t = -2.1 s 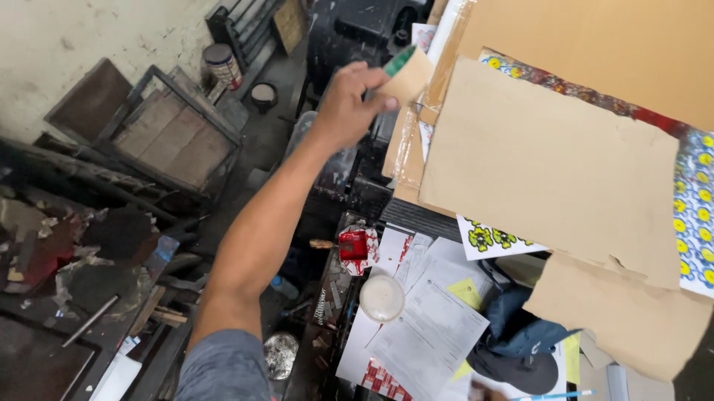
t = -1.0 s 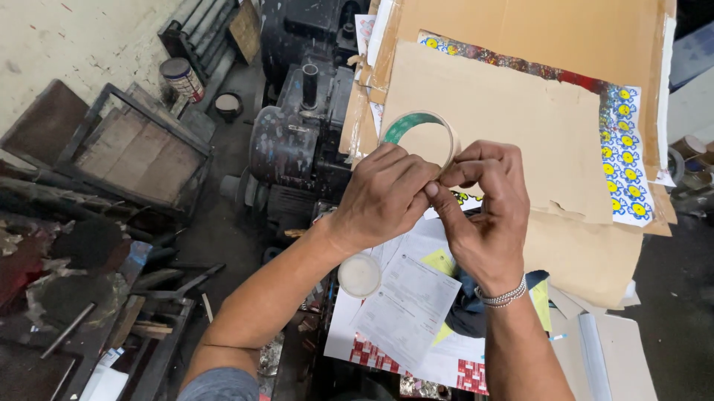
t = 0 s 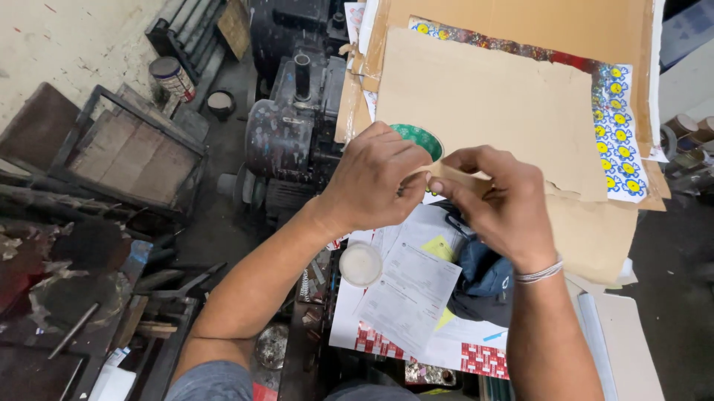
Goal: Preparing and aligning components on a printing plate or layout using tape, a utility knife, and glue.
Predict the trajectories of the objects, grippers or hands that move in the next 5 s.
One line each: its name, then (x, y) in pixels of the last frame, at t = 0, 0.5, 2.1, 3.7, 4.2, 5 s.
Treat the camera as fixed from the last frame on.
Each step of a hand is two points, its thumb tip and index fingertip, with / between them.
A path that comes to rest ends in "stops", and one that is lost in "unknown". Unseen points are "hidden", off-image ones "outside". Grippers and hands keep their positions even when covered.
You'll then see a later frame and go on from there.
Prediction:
roll of tan tape with green core: (413, 149) (398, 155) hidden hidden hidden hidden
piece of tan tape: hidden (443, 188) outside hidden hidden outside
left hand: (420, 175)/(424, 165) (410, 171)/(408, 173) (358, 172)/(360, 168) unknown
right hand: (438, 181)/(450, 166) (416, 180)/(427, 178) outside outside outside outside

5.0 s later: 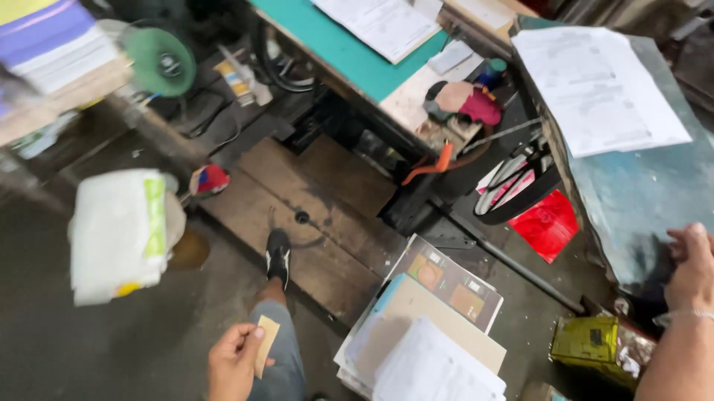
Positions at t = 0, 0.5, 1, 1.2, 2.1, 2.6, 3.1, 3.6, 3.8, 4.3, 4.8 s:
piece of tan tape: (266, 344) (265, 105) (344, 42) (373, 35) (421, 83) (392, 84) (429, 80) (435, 86) stops
green-handled knife: hidden hidden hidden hidden (471, 76) (470, 91) (480, 80) (463, 95) (448, 85) (442, 74) (441, 73)
bundle of maroon, peach and black rags: (463, 104) (463, 104) (463, 104) (474, 101) (618, 171) stops
left hand: (259, 331)/(263, 332) (265, 92)/(263, 100) (348, 31)/(340, 37) (381, 24)/(371, 30) (426, 76)/(419, 79) (396, 77)/(392, 82) (433, 73)/(431, 77) (436, 80)/(435, 79) stops
right hand: (696, 241)/(675, 245) (689, 292)/(690, 314) (474, 101)/(505, 72) (465, 98)/(467, 77) (507, 87)/(519, 78) (455, 96)/(474, 92) (472, 88)/(477, 89) (445, 97)/(451, 96) (446, 89)/(442, 94) (439, 83)/(449, 72) (439, 81)/(444, 72)

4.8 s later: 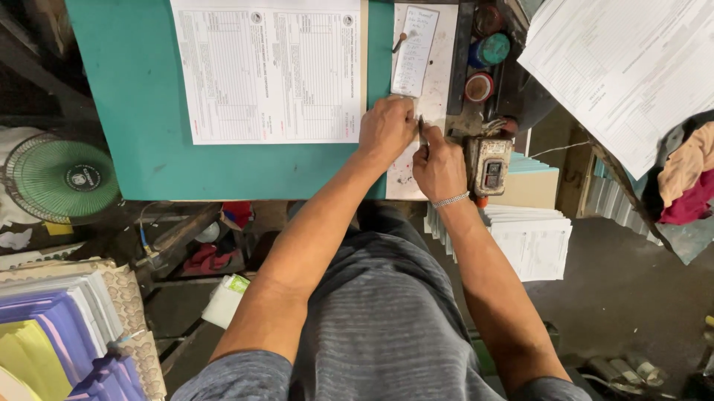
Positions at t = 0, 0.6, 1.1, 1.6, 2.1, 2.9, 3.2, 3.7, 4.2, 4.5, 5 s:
piece of tan tape: (417, 130) (417, 128) (408, 140) (386, 181) (393, 160) (413, 138) (412, 139) hidden hidden hidden hidden
green-handled knife: (423, 136) (419, 146) (451, 160) (451, 129) (427, 166) (423, 151) (418, 145) (414, 144) (415, 145) (415, 144) (415, 161)
left hand: (412, 117)/(407, 118) (414, 120)/(408, 118) (413, 130)/(406, 127) (383, 166)/(384, 162) (399, 155)/(395, 150) (407, 128)/(402, 129) stops
right hand: (426, 147)/(424, 126) (422, 166)/(421, 142) (439, 166)/(446, 162) (446, 136)/(457, 127) (408, 161)/(421, 148) (425, 158)/(426, 150) (417, 159)/(419, 155) (414, 160)/(417, 158) (413, 162)/(417, 161) (411, 166)/(415, 163) (413, 181)/(417, 181)

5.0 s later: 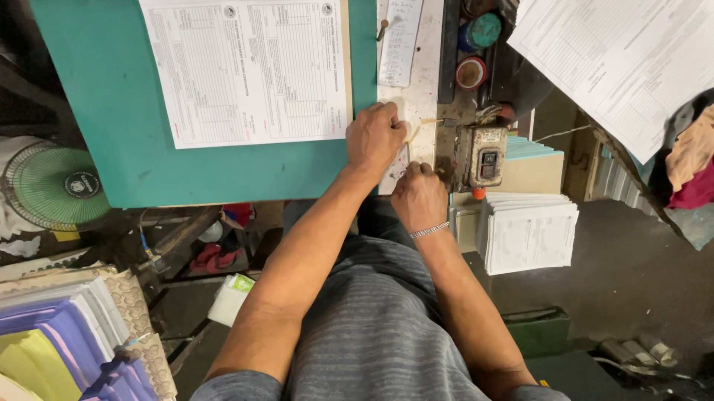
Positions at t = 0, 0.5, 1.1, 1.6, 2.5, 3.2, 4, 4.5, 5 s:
green-handled knife: (408, 158) (430, 165) (423, 165) (436, 157) (429, 149) stops
thin strip of tan tape: (414, 135) (414, 135) (414, 135) (419, 130) hidden hidden hidden outside outside
left hand: (402, 123)/(392, 126) (401, 152)/(399, 145) (406, 143)/(405, 130) (413, 136)/(410, 133) (205, 298)/(225, 296) (258, 95)/(266, 100) outside outside outside
right hand: (408, 179)/(411, 179) (432, 171)/(433, 172) (423, 173)/(423, 171) (428, 167)/(424, 163) (424, 154)/(419, 153) (401, 96)/(400, 74) outside outside outside

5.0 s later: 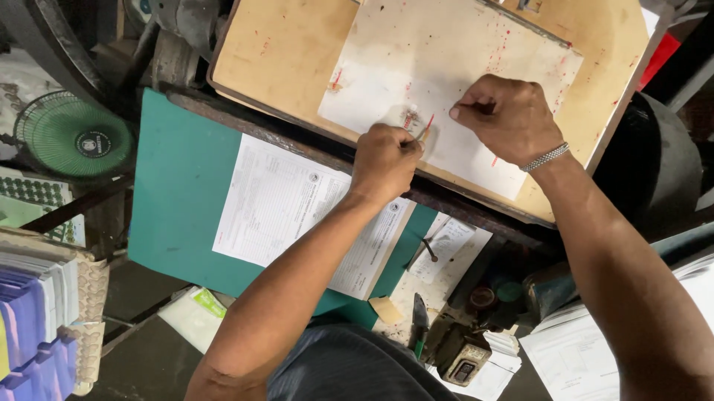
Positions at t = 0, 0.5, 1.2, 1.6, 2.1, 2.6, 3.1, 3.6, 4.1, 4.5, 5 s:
thin strip of tan tape: (424, 134) (425, 132) (425, 131) (425, 134) (424, 136) (425, 134) (425, 133) (425, 137) (389, 182) (361, 218) (326, 263)
left hand: (423, 141)/(418, 158) (423, 140)/(419, 156) (423, 137)/(420, 155) (425, 138)/(421, 153) (425, 138)/(418, 153) (425, 140)/(419, 154) (424, 139)/(418, 153) (425, 141)/(416, 156) (425, 142)/(417, 151) (450, 171)/(442, 174) (323, 275)/(323, 270)
right hand: (455, 112)/(468, 106) (452, 111)/(468, 107) (437, 121)/(468, 111) (432, 127)/(468, 116) (432, 124)/(469, 110) (434, 125)/(468, 109) (436, 125)/(468, 110) (440, 130)/(469, 109) (439, 130)/(469, 107) (438, 134)/(469, 112) (431, 136)/(470, 110)

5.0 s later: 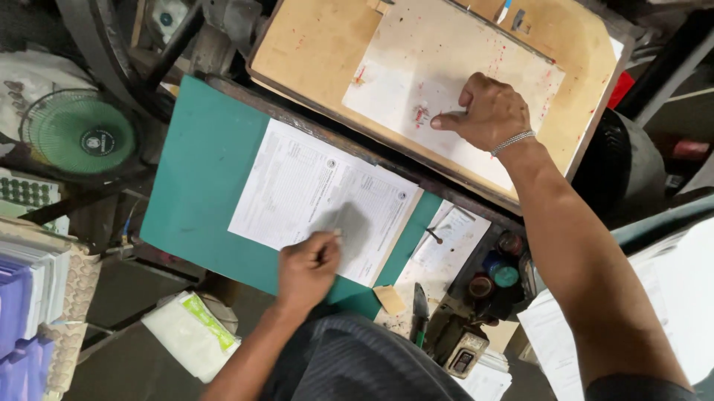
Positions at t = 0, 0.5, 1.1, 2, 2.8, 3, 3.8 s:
thin strip of tan tape: (337, 234) (180, 201) (198, 196) (199, 194) stops
left hand: (334, 244)/(335, 239) (181, 205)/(180, 206) (198, 202)/(195, 198) stops
right hand: (435, 124)/(469, 104) (440, 333)/(446, 320) (387, 322)/(388, 337) (392, 310)/(385, 331) stops

